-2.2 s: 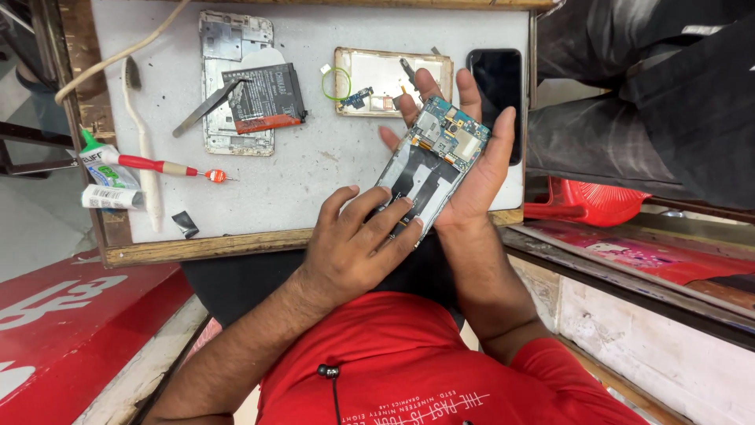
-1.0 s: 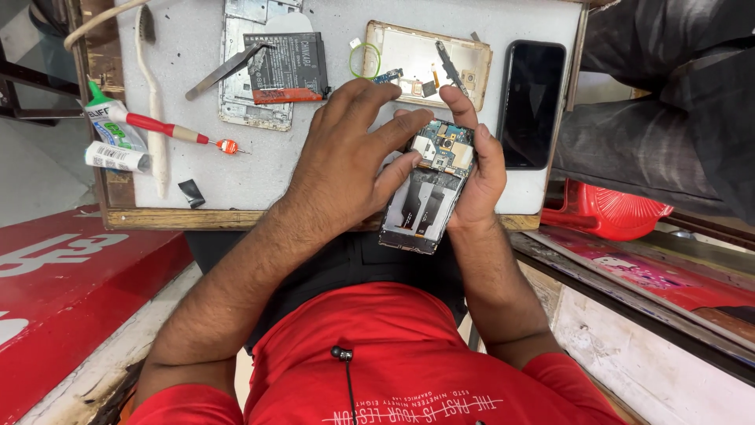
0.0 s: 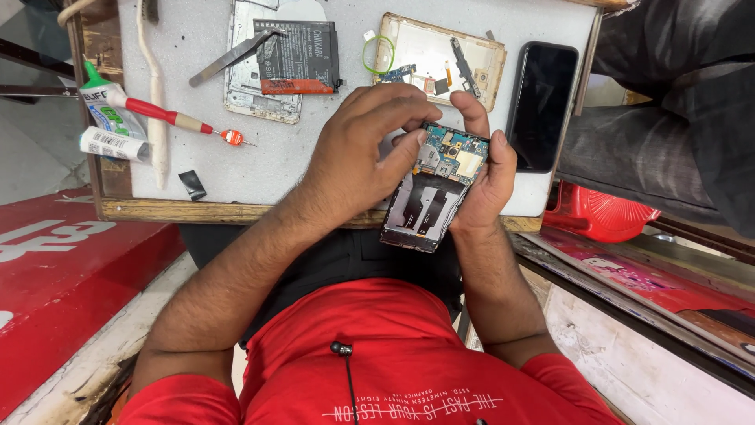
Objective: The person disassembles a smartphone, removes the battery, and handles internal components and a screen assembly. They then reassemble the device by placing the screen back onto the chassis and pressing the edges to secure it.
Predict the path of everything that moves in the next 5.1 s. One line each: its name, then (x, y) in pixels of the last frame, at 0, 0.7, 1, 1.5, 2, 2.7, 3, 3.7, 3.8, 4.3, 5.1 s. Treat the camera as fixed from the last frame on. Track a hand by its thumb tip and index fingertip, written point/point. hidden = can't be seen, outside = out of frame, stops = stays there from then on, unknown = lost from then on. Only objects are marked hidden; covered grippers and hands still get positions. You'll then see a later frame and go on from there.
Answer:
opened smartphone with black screen and exposed circuit board: (434, 187) (432, 184) (431, 182) (433, 155) (424, 154) (391, 191) (385, 150) (362, 133) (363, 136) stops
left hand: (422, 140)/(431, 116) (427, 147)/(432, 106) (424, 142)/(428, 97) (456, 204)/(442, 133) (429, 205)/(426, 130) (396, 184)/(422, 154) (363, 133)/(413, 123) (336, 114)/(383, 100) (335, 114)/(382, 99) (335, 119)/(383, 101) (330, 115)/(383, 106)
right hand: (503, 130)/(459, 97) (463, 150)/(462, 86) (455, 159)/(462, 86) (488, 131)/(474, 75) (501, 140)/(445, 96) (467, 138)/(442, 144) (462, 135)/(459, 85) (334, 207)/(380, 123) (334, 205)/(380, 124) (368, 216)/(362, 143) (380, 176)/(370, 161)

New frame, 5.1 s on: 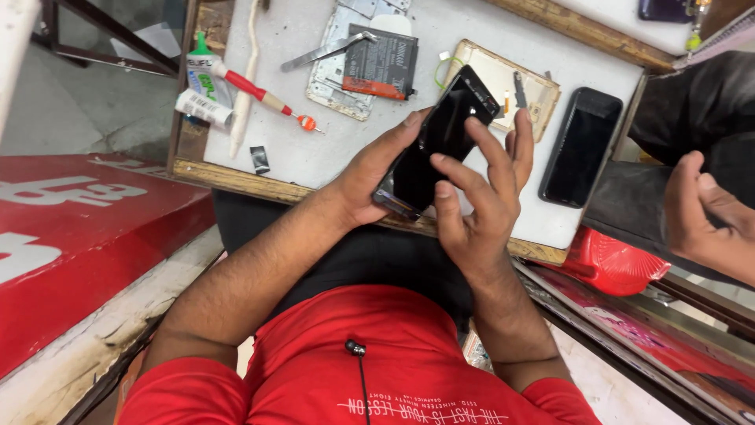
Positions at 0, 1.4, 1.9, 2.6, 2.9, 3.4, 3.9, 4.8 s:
opened smartphone with black screen and exposed circuit board: (436, 144) (431, 147) (432, 141) (435, 149) (430, 150) (417, 131) (397, 119) (343, 103)
left hand: (413, 114)/(457, 117) (393, 112)/(470, 125) (397, 112)/(469, 123) (403, 123)/(465, 126) (402, 123)/(463, 122) (386, 105)/(460, 102) (357, 100)/(439, 88) (298, 100)/(375, 71)
right hand: (444, 179)/(438, 163) (452, 218)/(469, 190) (446, 270)/(443, 239) (422, 228)/(438, 177) (451, 222)/(462, 182) (537, 182)/(545, 159) (554, 171)/(549, 154) (442, 236)/(449, 198)

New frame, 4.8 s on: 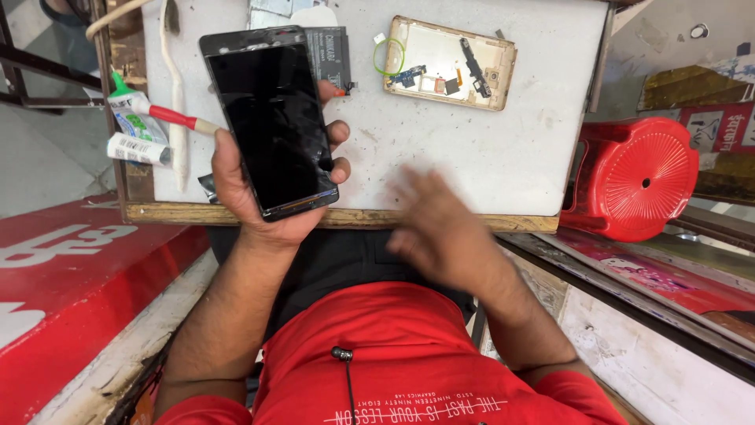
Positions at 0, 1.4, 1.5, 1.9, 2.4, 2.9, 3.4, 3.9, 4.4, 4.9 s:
opened smartphone with black screen and exposed circuit board: (274, 123) (439, 128) (423, 134) (409, 135) (416, 150) stops
left hand: (212, 138)/(291, 86) (453, 160)/(467, 139) (452, 162)/(464, 141) (439, 177)/(451, 152) (344, 172)/(340, 140) (330, 182)/(328, 169) (330, 180)/(318, 189) (373, 202)/(374, 128) (373, 202)/(374, 155) (374, 204)/(374, 164)
right hand: (408, 232)/(407, 192) (497, 131)/(510, 88) (514, 131)/(534, 92) (525, 126)/(541, 99) (508, 135)/(513, 118) (504, 138)/(505, 123) (507, 138)/(504, 124) (480, 163)/(483, 137) (468, 171)/(470, 147) (470, 168)/(470, 145)

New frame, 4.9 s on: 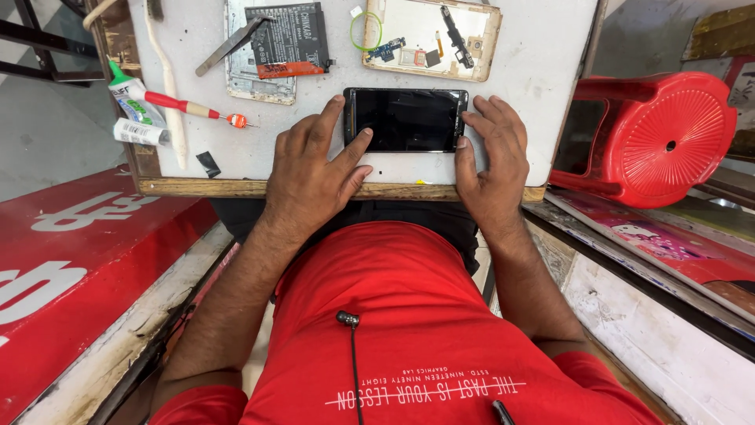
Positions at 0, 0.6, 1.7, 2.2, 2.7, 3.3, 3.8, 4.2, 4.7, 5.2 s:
left hand: (370, 175)/(369, 135) (382, 174)/(379, 130) (396, 183)/(390, 136) (393, 176)/(390, 133) (398, 168)/(393, 123) (396, 170)/(392, 127) (394, 172)/(388, 130) (413, 176)/(415, 128) (402, 157)/(399, 120) (397, 148)/(395, 115)
right hand: (467, 138)/(465, 114) (480, 140)/(469, 121) (482, 146)/(473, 122) (482, 140)/(478, 113) (487, 129)/(484, 101) (482, 131)/(481, 105) (483, 133)/(481, 108) (479, 136)/(477, 111) (478, 129)/(474, 106) (479, 122)/(477, 98)

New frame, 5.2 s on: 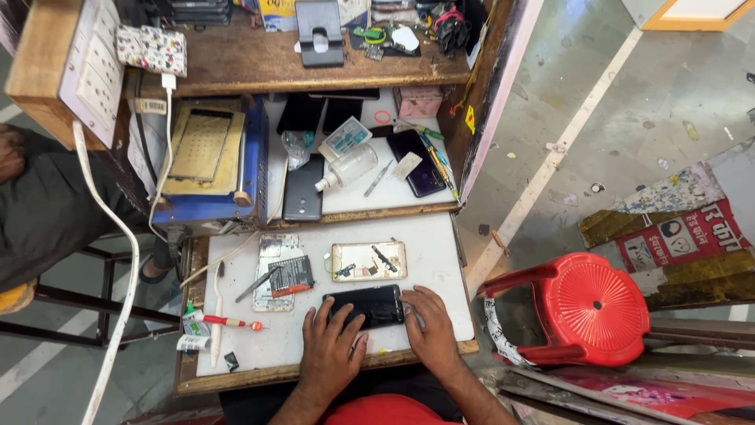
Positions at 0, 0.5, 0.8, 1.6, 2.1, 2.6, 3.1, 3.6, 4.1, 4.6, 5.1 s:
left hand: (364, 340)/(359, 318) (362, 337)/(357, 317) (364, 336)/(359, 316) (365, 337)/(360, 317) (365, 351)/(361, 332) (357, 358)/(348, 331) (340, 354)/(330, 331) stops
right hand: (410, 311)/(403, 297) (409, 309)/(402, 296) (411, 308)/(404, 295) (412, 309)/(405, 296) (416, 323)/(407, 311) (414, 325)/(407, 311) (400, 335)/(404, 305) (399, 331)/(405, 302) (407, 317)/(407, 299) (367, 378)/(370, 341) (348, 384)/(351, 343)

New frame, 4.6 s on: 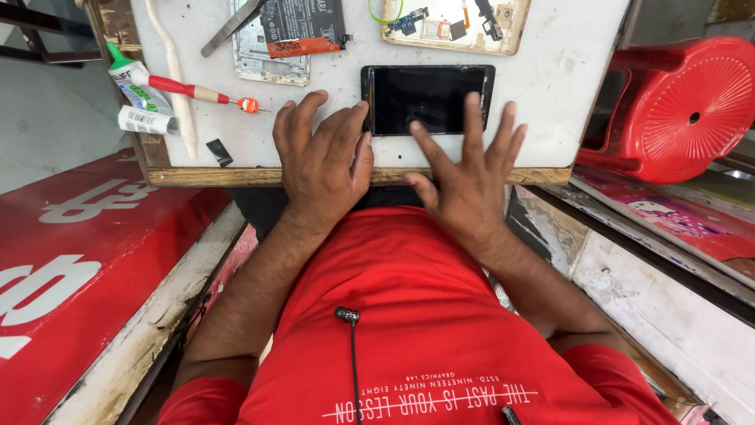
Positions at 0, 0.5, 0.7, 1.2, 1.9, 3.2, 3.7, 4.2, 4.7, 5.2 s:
left hand: (368, 135)/(362, 103) (369, 137)/(363, 104) (369, 138)/(365, 105) (373, 138)/(368, 104) (369, 139)/(364, 107) outside/(431, 414) (382, 150)/(375, 80) (394, 149)/(392, 57) (393, 153)/(388, 63) (394, 153)/(386, 66)
right hand: (405, 177)/(417, 127) (381, 181)/(389, 126) (405, 166)/(427, 110) (392, 139)/(417, 73) (477, 118)/(508, 73) (541, 115)/(531, 106) (497, 118)/(512, 83) (425, 128)/(447, 78) (441, 121)/(463, 83) (456, 115)/(472, 85)

